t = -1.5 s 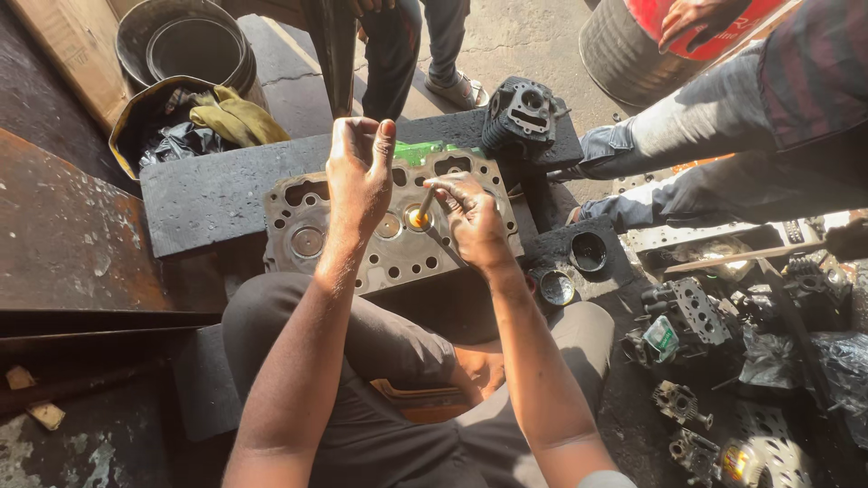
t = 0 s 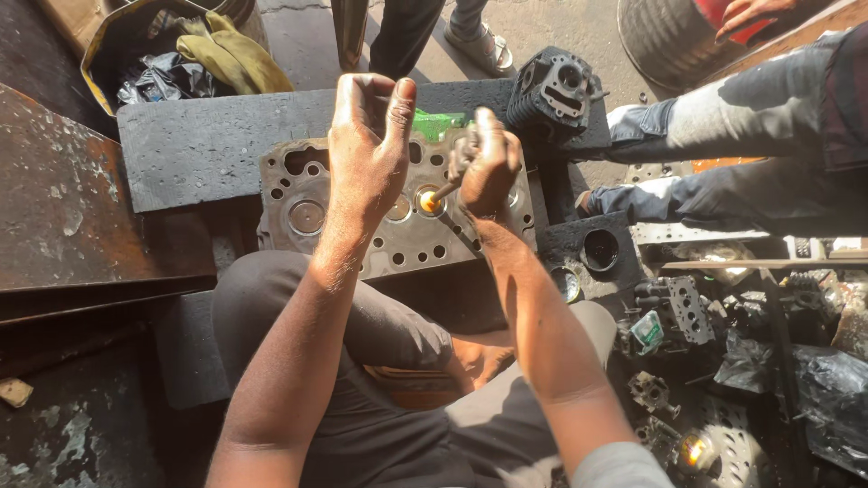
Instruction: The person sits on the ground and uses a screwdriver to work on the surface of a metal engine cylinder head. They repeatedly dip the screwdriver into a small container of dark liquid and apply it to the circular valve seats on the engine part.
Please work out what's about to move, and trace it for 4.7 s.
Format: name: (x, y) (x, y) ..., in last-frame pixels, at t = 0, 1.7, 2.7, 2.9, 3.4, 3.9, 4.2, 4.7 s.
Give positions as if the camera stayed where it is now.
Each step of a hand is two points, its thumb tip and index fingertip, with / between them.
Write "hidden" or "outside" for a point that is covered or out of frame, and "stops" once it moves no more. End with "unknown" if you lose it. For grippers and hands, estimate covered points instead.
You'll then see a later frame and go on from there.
valve lapping stick with yellow suction tip: (446, 188) (417, 183) (440, 187) (460, 179) (451, 188) (446, 183) (453, 185) (463, 181)
left hand: (412, 86)/(394, 92) (387, 106)/(455, 89) (314, 62)/(311, 33) (270, 66)/(281, 57) (323, 64)/(333, 62) (352, 66)/(355, 69) (357, 76)/(362, 77) (369, 80)/(363, 78)
right hand: (482, 117)/(475, 158) (428, 168)/(437, 147) (457, 165)/(440, 141) (464, 166)/(450, 157) (453, 183)/(465, 170) (477, 178)/(464, 165) (460, 182)/(474, 165) (494, 192)/(482, 165)

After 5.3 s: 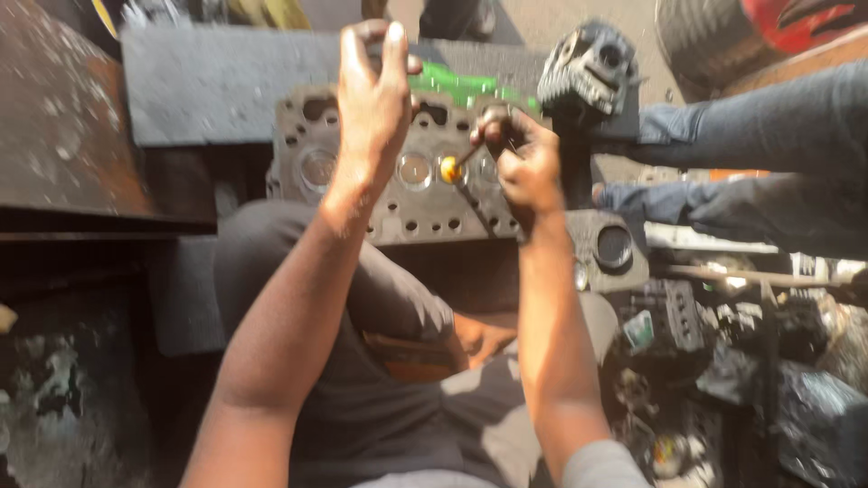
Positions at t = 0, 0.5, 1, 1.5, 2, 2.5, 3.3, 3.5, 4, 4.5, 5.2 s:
valve lapping stick with yellow suction tip: (468, 153) (471, 157) (498, 150) (513, 153) (472, 159) (478, 152) (489, 156) (474, 153) (485, 155) (469, 166) (489, 161)
left hand: (398, 31)/(393, 32) (405, 31)/(394, 25) (417, 27)/(400, 24) (433, 32)/(412, 55) (417, 26)/(405, 23) (408, 29)/(400, 31) (410, 25)/(396, 20) (404, 37)/(395, 37) (402, 32)/(391, 28) (397, 26)/(388, 25) (412, 27)/(400, 24)
right hand: (503, 161)/(489, 131) (487, 149)/(499, 123) (542, 139)/(542, 131) (546, 134)/(549, 134) (470, 152)/(494, 142) (531, 144)/(522, 131) (514, 143)/(507, 130) (512, 150)/(500, 146) (502, 149)/(511, 139) (457, 162)/(480, 155) (499, 162)/(492, 158)

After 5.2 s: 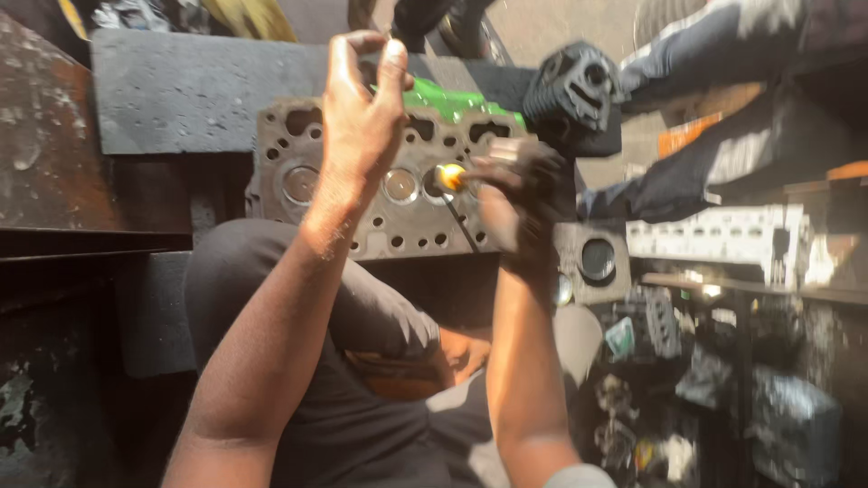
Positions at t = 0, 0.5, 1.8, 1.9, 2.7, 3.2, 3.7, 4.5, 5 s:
valve lapping stick with yellow suction tip: (476, 175) (462, 171) (456, 154) (458, 150) (453, 150) (455, 152) (456, 152) stops
left hand: (400, 41)/(387, 36) (489, 166)/(496, 149) (471, 140)/(466, 137) (472, 146)/(470, 141) (462, 141)/(462, 139) (473, 144)/(465, 141) (479, 146)/(451, 137) (481, 160)/(451, 139) (479, 150)/(455, 137)
right hand: (486, 176)/(479, 172) (516, 220)/(521, 202) (528, 323)/(540, 300) (528, 321)/(540, 296) (528, 321)/(537, 300) (528, 319)/(543, 295) (529, 310)/(553, 279) (435, 239)/(441, 181) (456, 235)/(463, 184)

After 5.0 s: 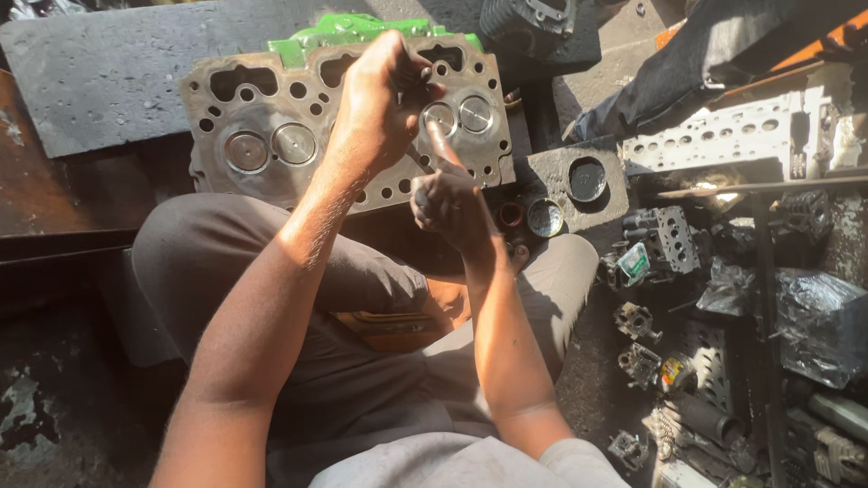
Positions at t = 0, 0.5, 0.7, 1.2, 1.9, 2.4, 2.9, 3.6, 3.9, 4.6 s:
left hand: (435, 83)/(407, 74) (434, 86)/(440, 70) (433, 87)/(443, 64) (426, 92)/(408, 78) (440, 93)/(424, 78) (413, 44)/(385, 35) outside (339, 4)/(321, 0) outside outside
right hand: (430, 181)/(432, 126) (420, 192)/(409, 132) (421, 189)/(413, 136) (417, 189)/(413, 129) (437, 236)/(419, 233) (418, 246)/(428, 247) (425, 81)/(406, 64) (443, 94)/(448, 86) (465, 87)/(459, 76) (453, 7)/(454, 70)

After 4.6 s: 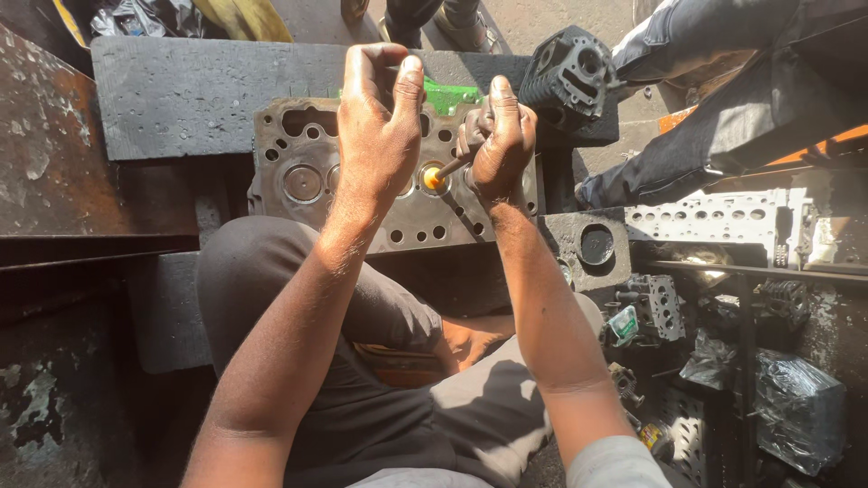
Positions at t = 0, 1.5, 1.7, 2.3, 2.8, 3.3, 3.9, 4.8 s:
valve lapping stick with yellow suction tip: (454, 165) (455, 145) (445, 140) (451, 158) (457, 163) (445, 159) (450, 157) (464, 159)
left hand: (418, 63)/(406, 56) (451, 120)/(453, 75) (444, 111)/(482, 78) (327, 55)/(349, 44) (450, 353)/(444, 335) (449, 342)/(440, 326) (329, 16)/(331, 26) (362, 33)/(347, 22)
right hand: (503, 83)/(494, 135) (491, 78)/(458, 85) (469, 91)/(439, 93) (480, 133)/(456, 121) (475, 149)/(466, 150) (479, 153)/(463, 140) (455, 169)/(464, 139) (474, 163)/(480, 149)

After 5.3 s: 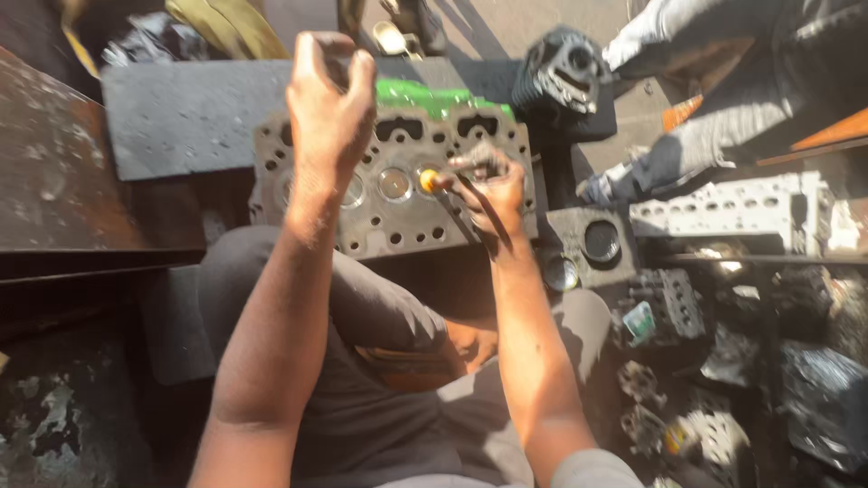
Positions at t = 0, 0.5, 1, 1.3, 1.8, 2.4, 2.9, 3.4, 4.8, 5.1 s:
valve lapping stick with yellow suction tip: (449, 172) (470, 163) (451, 169) (450, 166) (451, 168) (463, 164) (454, 166) stops
left hand: (363, 54)/(348, 46) (370, 59)/(353, 50) (375, 61)/(357, 51) (376, 65)/(359, 55) (383, 66)/(363, 53) (375, 68)/(358, 57) (382, 66)/(365, 58) (384, 63)/(362, 50) (386, 71)/(367, 60) (393, 69)/(373, 57)
right hand: (439, 174)/(455, 164) (464, 145)/(459, 137) (445, 167)/(453, 151) (484, 173)/(461, 154) (471, 153)/(466, 149) (471, 156)/(463, 150) (475, 159)/(478, 138) (484, 156)/(478, 152) (486, 158)/(480, 152) (467, 155)/(464, 150)

